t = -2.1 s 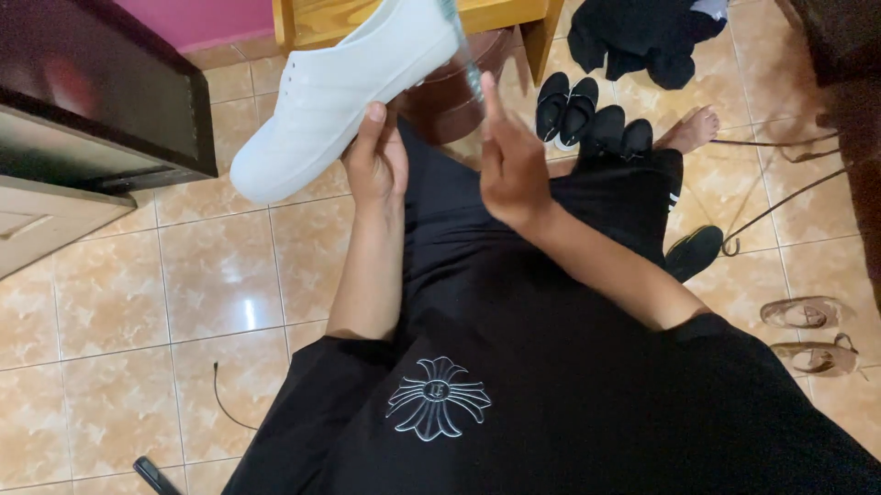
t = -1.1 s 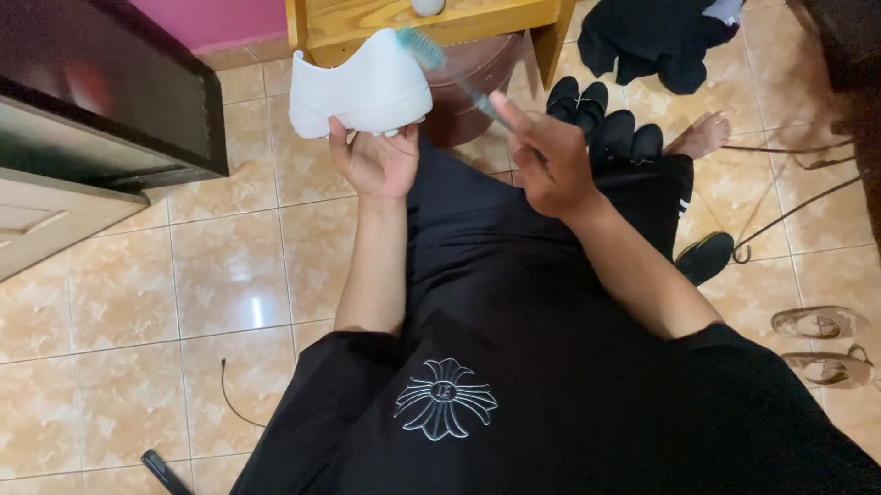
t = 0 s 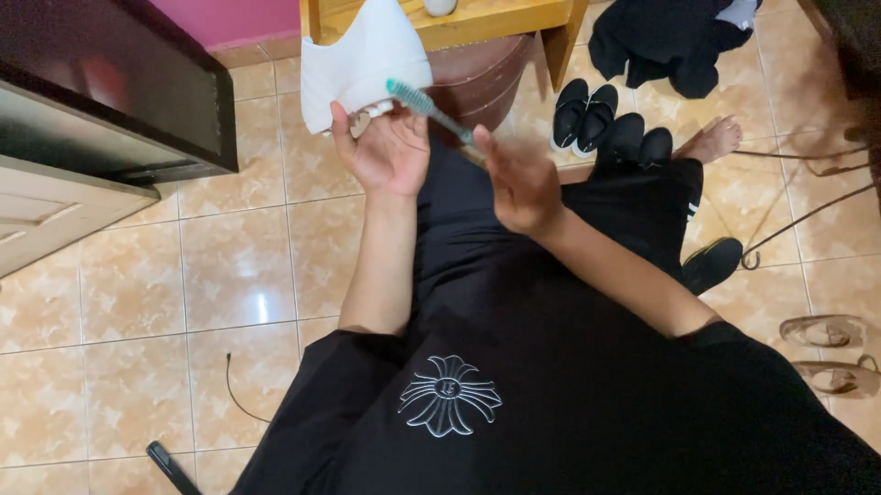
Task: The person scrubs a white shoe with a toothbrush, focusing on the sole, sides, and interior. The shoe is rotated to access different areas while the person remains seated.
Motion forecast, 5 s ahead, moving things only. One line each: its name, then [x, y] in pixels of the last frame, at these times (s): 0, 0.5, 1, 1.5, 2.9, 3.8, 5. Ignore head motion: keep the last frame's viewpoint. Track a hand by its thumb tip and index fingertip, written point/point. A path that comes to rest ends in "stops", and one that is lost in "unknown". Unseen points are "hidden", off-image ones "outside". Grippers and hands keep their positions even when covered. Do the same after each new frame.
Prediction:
teal toothbrush: [443, 120] [451, 102] [500, 58] [434, 119] [429, 131] [440, 113] [487, 58]
left hand: [336, 107]/[374, 82] [342, 110]/[379, 77] [343, 99]/[382, 75] [328, 93]/[360, 90] [327, 99]/[359, 79] [318, 100]/[367, 92] [370, 105]/[369, 87]
right hand: [497, 159]/[482, 136] [499, 156]/[491, 128] [531, 128]/[527, 92] [491, 166]/[479, 139] [496, 176]/[473, 149] [486, 173]/[470, 138] [514, 143]/[514, 95]

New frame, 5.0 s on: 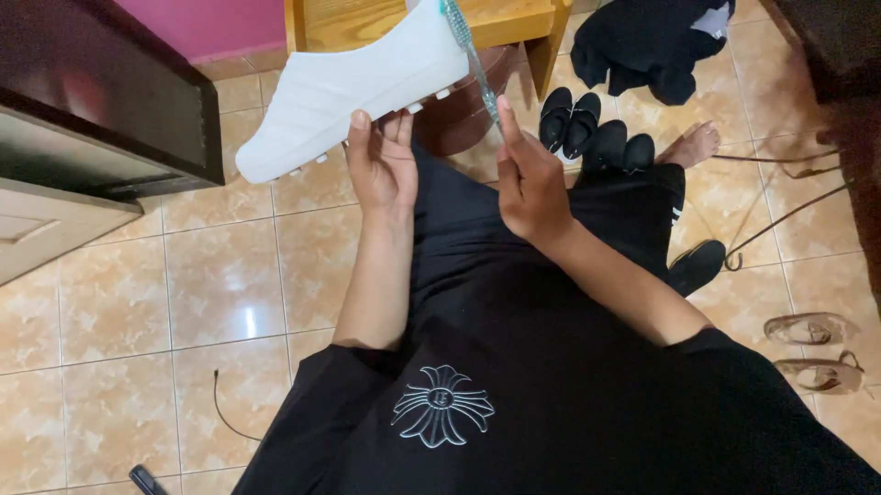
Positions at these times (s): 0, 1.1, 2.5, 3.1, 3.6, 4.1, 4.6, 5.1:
white studded shoe: [355, 88] [377, 108] [366, 109] [371, 110] [360, 114] [361, 113] [361, 100] [375, 106]
teal toothbrush: [476, 66] [381, 165] [422, 102] [403, 133] [424, 105] [438, 114] [441, 93] [447, 90]
left hand: [360, 114]/[358, 96] [425, 111]/[389, 89] [418, 106]/[385, 91] [419, 109]/[375, 97] [417, 110]/[388, 101] [415, 116]/[384, 106] [405, 99]/[379, 90] [406, 106]/[386, 93]
right hand: [505, 149]/[503, 102] [451, 215]/[426, 179] [469, 168]/[457, 130] [456, 199]/[442, 164] [468, 182]/[461, 145] [470, 186]/[467, 146] [472, 161]/[459, 121] [486, 148]/[470, 112]

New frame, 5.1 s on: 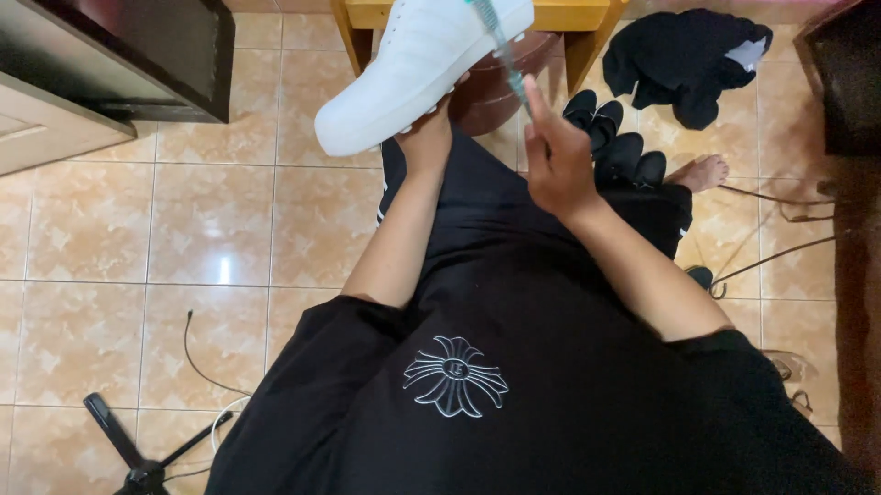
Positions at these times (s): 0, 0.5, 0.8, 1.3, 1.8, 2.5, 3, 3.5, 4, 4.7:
white studded shoe: [420, 63] [423, 59] [434, 54] [438, 50] [454, 57] [449, 48] [446, 37] [385, 58] [432, 75] [433, 68]
teal toothbrush: [507, 58] [520, 50] [503, 71] [523, 72] [540, 83] [558, 77] [529, 76] [494, 80] [514, 83] [490, 109]
left hand: [451, 71]/[435, 52] [462, 74]/[467, 58] [475, 79]/[473, 71] [470, 77]/[463, 68] [413, 81]/[423, 45] [477, 78]/[443, 53] [456, 77]/[416, 30] [438, 72]/[324, 37] [427, 85]/[371, 44] [425, 101]/[358, 59]
right hand: [531, 126]/[526, 84] [542, 107]/[540, 62] [534, 128]/[526, 95] [549, 131]/[540, 83] [565, 156]/[559, 97] [574, 134]/[580, 88] [541, 152]/[549, 98] [520, 157]/[519, 111] [564, 164]/[550, 118] [550, 158]/[528, 121]

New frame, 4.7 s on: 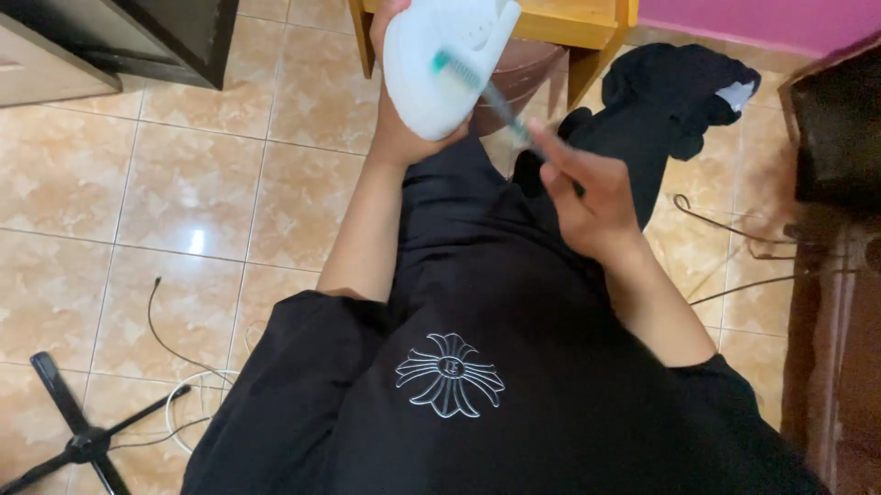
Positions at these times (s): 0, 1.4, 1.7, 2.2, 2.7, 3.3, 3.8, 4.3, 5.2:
white studded shoe: [443, 58] [435, 84] [444, 77] [456, 76] [458, 66] [446, 59] [447, 65] [460, 54] [445, 82]
teal toothbrush: [497, 103] [463, 173] [504, 105] [516, 97] [512, 107] [510, 101] [491, 149] [502, 136] [568, 110]
left hand: [431, 89]/[370, 36] [481, 100]/[418, 35] [489, 93]/[426, 21] [502, 103]/[432, 25] [510, 102]/[433, 15] [505, 99]/[420, 5] [507, 107]/outside [500, 122]/outside [390, 63]/[484, 58]
right hand: [548, 159]/[532, 120] [517, 203]/[500, 179] [544, 157]/[534, 117] [552, 160]/[548, 118] [551, 162]/[543, 125] [543, 164]/[535, 129] [524, 191]/[514, 152] [537, 185]/[534, 151] [613, 147]/[607, 116]

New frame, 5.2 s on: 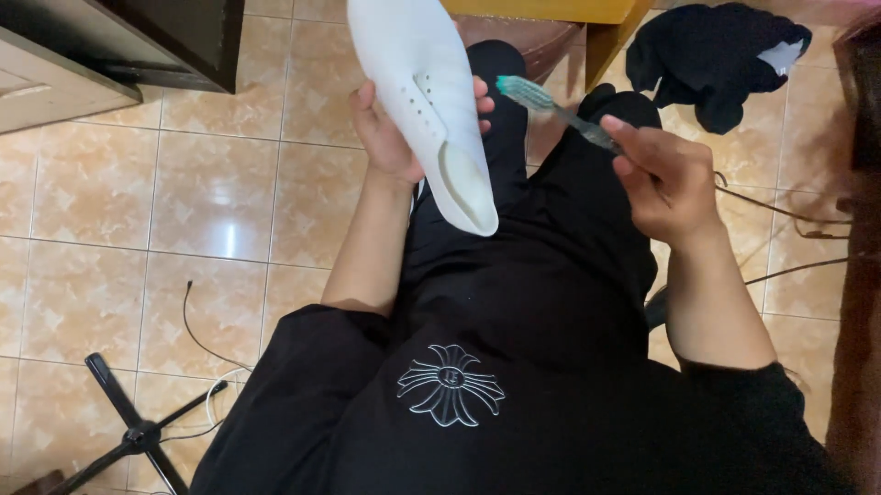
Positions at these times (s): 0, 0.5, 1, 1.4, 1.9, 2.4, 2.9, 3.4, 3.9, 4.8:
white studded shoe: [428, 99] [463, 123] [480, 134] [486, 147] [488, 147] [481, 131] [473, 121] [455, 100] [436, 89] [371, 71]
teal toothbrush: [567, 117] [553, 61] [563, 58] [568, 70] [615, 78] [589, 65] [581, 76] [518, 127] [477, 95] [490, 117]
left hand: [367, 86]/[469, 69] [408, 65]/[520, 83] [460, 101]/[528, 121] [473, 110]/[541, 129] [470, 111]/[539, 120] [458, 98]/[525, 98] [442, 86]/[514, 96] [436, 73]/[455, 57] [405, 77]/[394, 71] [301, 87]/[337, 42]
right hand: [620, 155]/[611, 122] [595, 110]/[588, 76] [607, 108]/[595, 82] [608, 115]/[599, 81] [634, 143]/[645, 103] [614, 126]/[617, 89] [606, 136]/[603, 98] [559, 186]/[548, 147] [534, 160]/[512, 119] [522, 178]/[516, 147]

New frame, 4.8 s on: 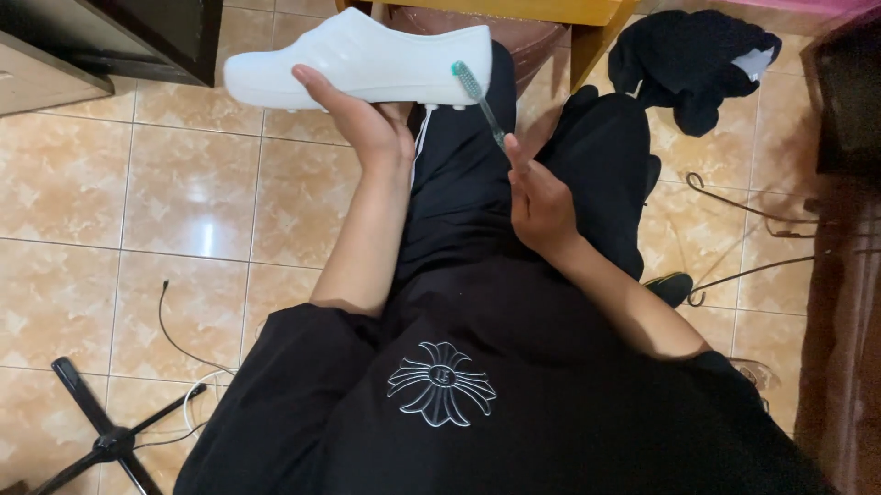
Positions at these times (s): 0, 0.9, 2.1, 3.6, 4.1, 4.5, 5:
white studded shoe: [366, 63] [370, 68] [399, 81] [420, 82] [451, 92] [435, 80] [474, 98]
teal toothbrush: [486, 113] [535, 108] [573, 114] [516, 151] [524, 148] [522, 138] [544, 146]
left hand: [295, 77]/[330, 33] [275, 85]/[333, 33] [327, 42]/[415, 32] [414, 67]/[423, 41] [439, 71]/[445, 56] [435, 67]/[430, 43] [485, 100]/[497, 65]
right hand: [516, 175]/[512, 143] [549, 167]/[556, 135] [620, 168]/[599, 134] [572, 185]/[547, 158] [548, 171]/[523, 138] [561, 172]/[543, 139] [567, 160]/[540, 133]

